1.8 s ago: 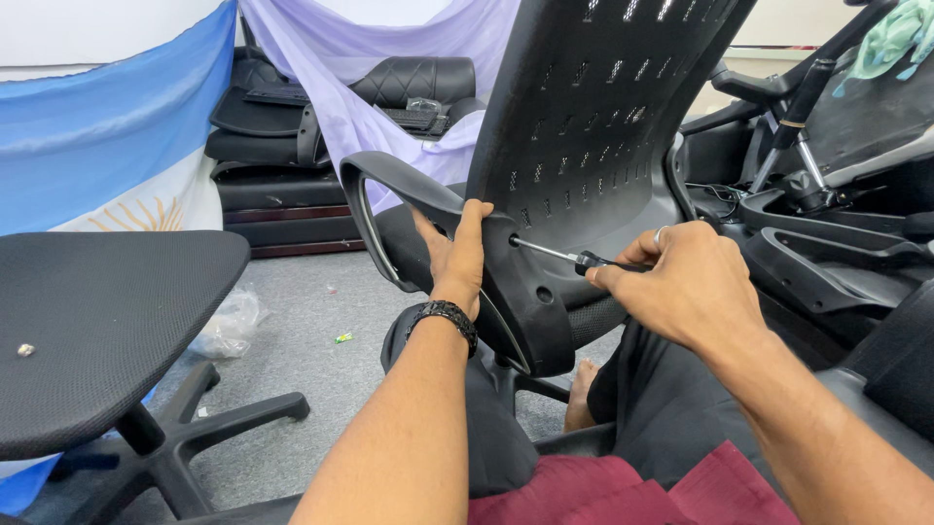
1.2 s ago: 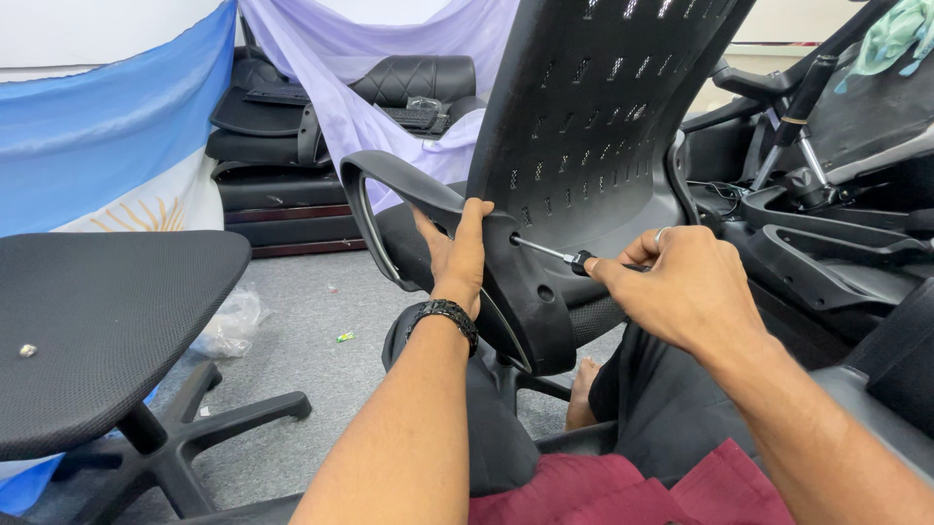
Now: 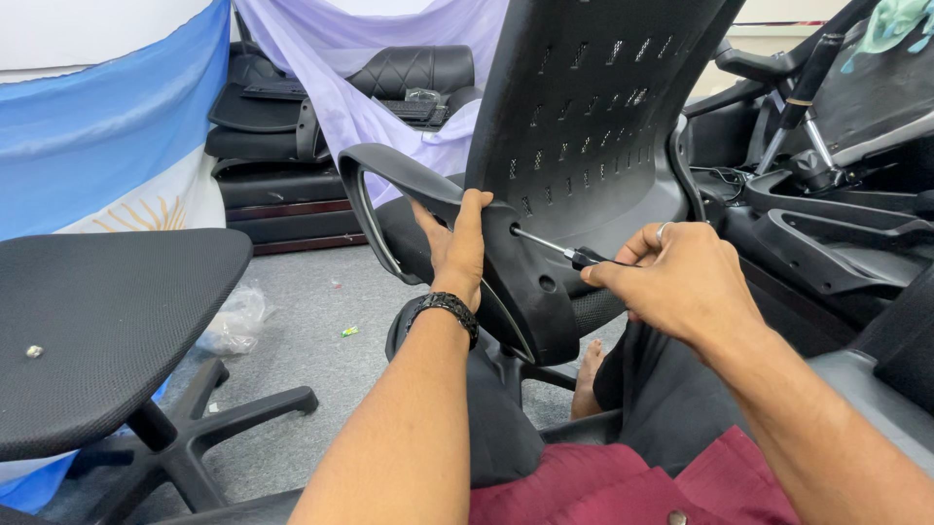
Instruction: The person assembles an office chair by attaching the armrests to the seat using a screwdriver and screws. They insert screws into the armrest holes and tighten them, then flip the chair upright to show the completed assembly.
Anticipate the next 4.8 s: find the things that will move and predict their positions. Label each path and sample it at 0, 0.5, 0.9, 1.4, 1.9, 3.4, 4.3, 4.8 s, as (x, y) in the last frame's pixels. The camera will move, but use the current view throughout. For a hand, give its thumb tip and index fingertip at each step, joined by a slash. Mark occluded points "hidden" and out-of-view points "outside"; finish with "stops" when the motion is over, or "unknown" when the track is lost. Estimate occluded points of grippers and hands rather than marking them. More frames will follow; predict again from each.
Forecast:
black-handled screwdriver: (582, 258) (582, 259) (582, 261) (539, 264) (521, 272) (503, 265) (493, 270) (481, 254)
black office chair with armrests: (569, 178) (568, 179) (570, 178) (553, 181) stops
left hand: (491, 199)/(409, 193) (489, 200)/(408, 192) (489, 197)/(409, 187) (451, 188)/(408, 180) (518, 266)/(532, 295) (497, 254)/(520, 270) (483, 266)/(510, 266) (492, 257)/(504, 271)
right hand: (591, 273)/(625, 278) (598, 269)/(613, 270) (595, 265)/(600, 276) (550, 268)/(555, 283) (532, 260)/(530, 278) (588, 243)/(611, 267) (582, 245)/(594, 261) (574, 245)/(593, 277)

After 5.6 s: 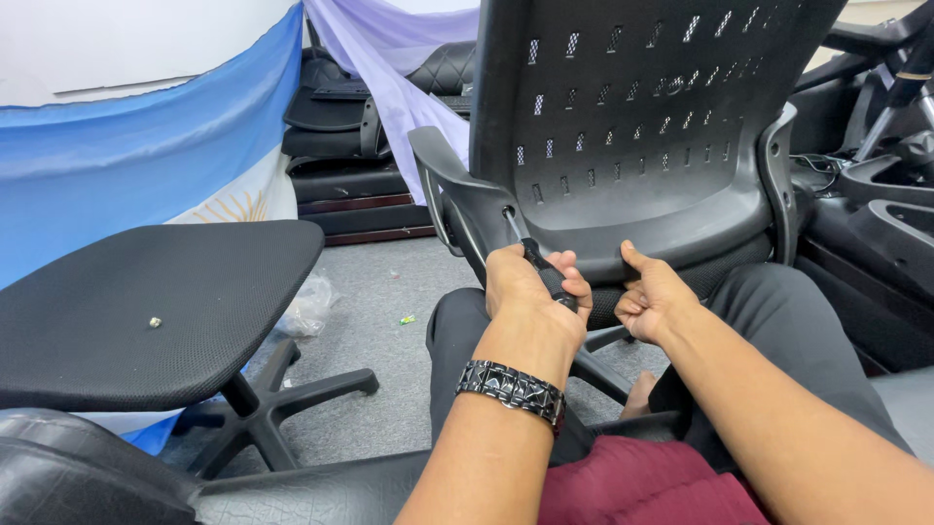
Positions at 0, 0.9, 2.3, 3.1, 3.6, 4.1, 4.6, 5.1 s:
black-handled screwdriver: (534, 255) (537, 258) (539, 255) (524, 258) (549, 239) (518, 229) (520, 234) (538, 244)
left hand: (524, 242)/(555, 249) (527, 254)/(559, 251) (526, 248)/(545, 254) (537, 259)/(553, 270) (536, 234)/(555, 230) (543, 235)/(555, 242) (520, 246)/(537, 250) (524, 243)/(548, 242)

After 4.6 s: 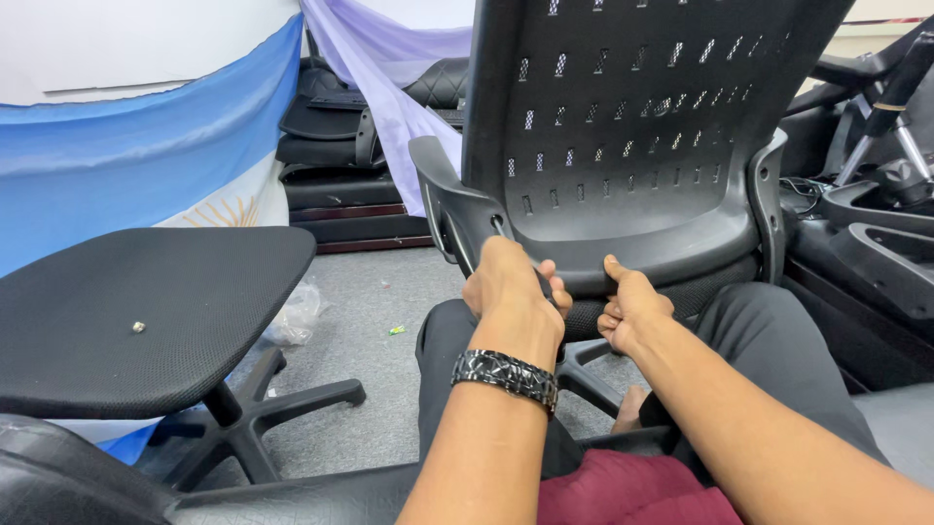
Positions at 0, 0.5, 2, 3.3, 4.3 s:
black-handled screwdriver: (511, 245) (528, 255) (508, 248) (505, 248) (555, 261)
left hand: (510, 257)/(526, 261) (514, 254)/(538, 253) (529, 263)/(546, 268) (527, 252)/(542, 262) (576, 266)/(592, 284)
right hand: (610, 255)/(624, 284) (608, 256)/(619, 285) (609, 261)/(611, 289) (604, 257)/(605, 288) (616, 275)/(619, 297)

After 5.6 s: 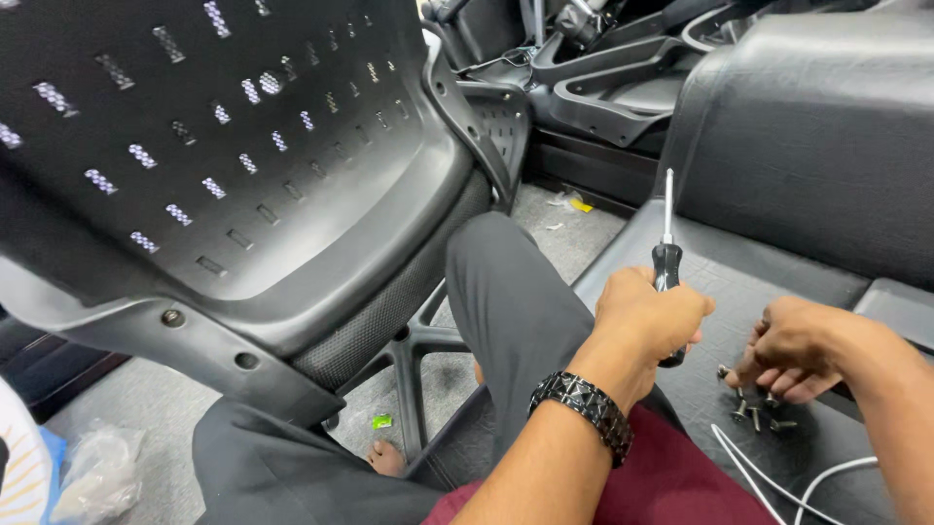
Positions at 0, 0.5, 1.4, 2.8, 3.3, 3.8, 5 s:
black-handled screwdriver: (667, 262) (635, 267) (329, 192) (234, 387) (257, 377) (260, 376) (220, 304)
black office chair with armrests: (270, 219) (270, 219) (270, 219) (279, 193) (280, 195) (274, 200) (247, 207)
silver screw: (725, 373) (694, 305) (424, 179) (272, 346) hidden hidden hidden
left hand: (709, 297)/(691, 303) (676, 298)/(661, 307) (373, 195)/(393, 190) (220, 343)/(263, 355) (267, 324)/(292, 344) (272, 326)/(293, 342) (232, 315)/(244, 332)
right hand: (738, 376)/(751, 368) (699, 314)/(698, 298) (427, 194)/(421, 155) (270, 350)/(269, 331) (324, 319)/(301, 323) (303, 320)/(287, 301) (294, 342)/(310, 366)

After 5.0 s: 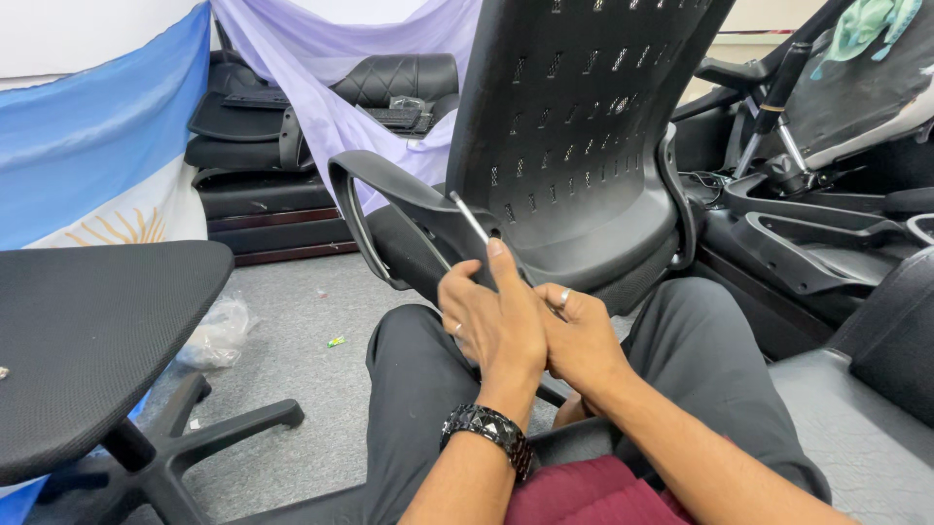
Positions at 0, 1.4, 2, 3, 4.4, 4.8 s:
black-handled screwdriver: (489, 241) (595, 332) (587, 317) (584, 318) (586, 315) (588, 324)
left hand: (501, 251)/(473, 269) (507, 252)/(492, 277) (506, 250)/(488, 269) (506, 252)/(487, 272) (503, 250)/(460, 282) (502, 249)/(460, 283)
right hand: (525, 293)/(518, 318) (607, 354)/(623, 340) (600, 325)/(611, 334) (599, 321)/(623, 347) (599, 324)/(615, 316) (592, 338)/(612, 339)

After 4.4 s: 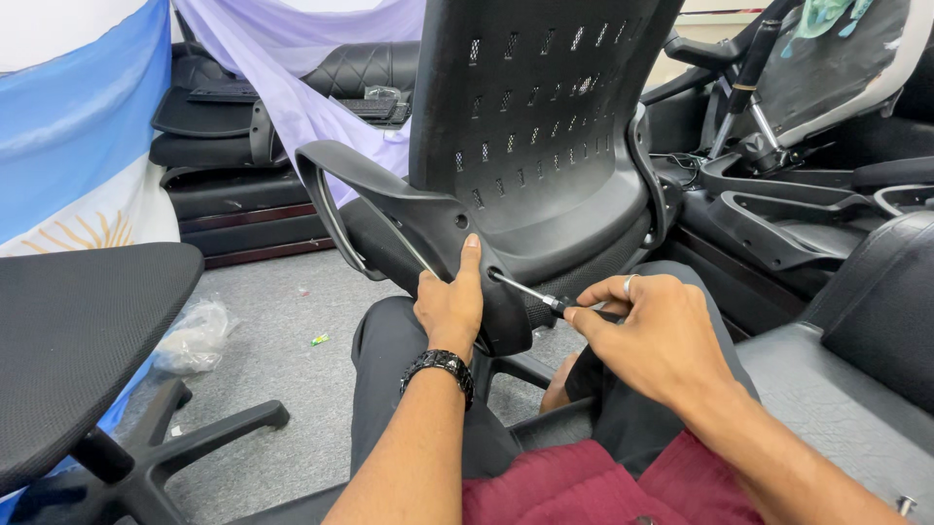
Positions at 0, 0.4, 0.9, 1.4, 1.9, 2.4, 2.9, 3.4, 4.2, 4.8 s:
right hand: (571, 312)/(588, 304) (565, 326)/(586, 326) (577, 323)/(593, 303) (580, 315)/(602, 309) (584, 299)/(597, 296) (585, 303)/(602, 294) (587, 317)/(610, 298) (587, 324)/(610, 305) (589, 312)/(619, 287) (589, 325)/(621, 300)

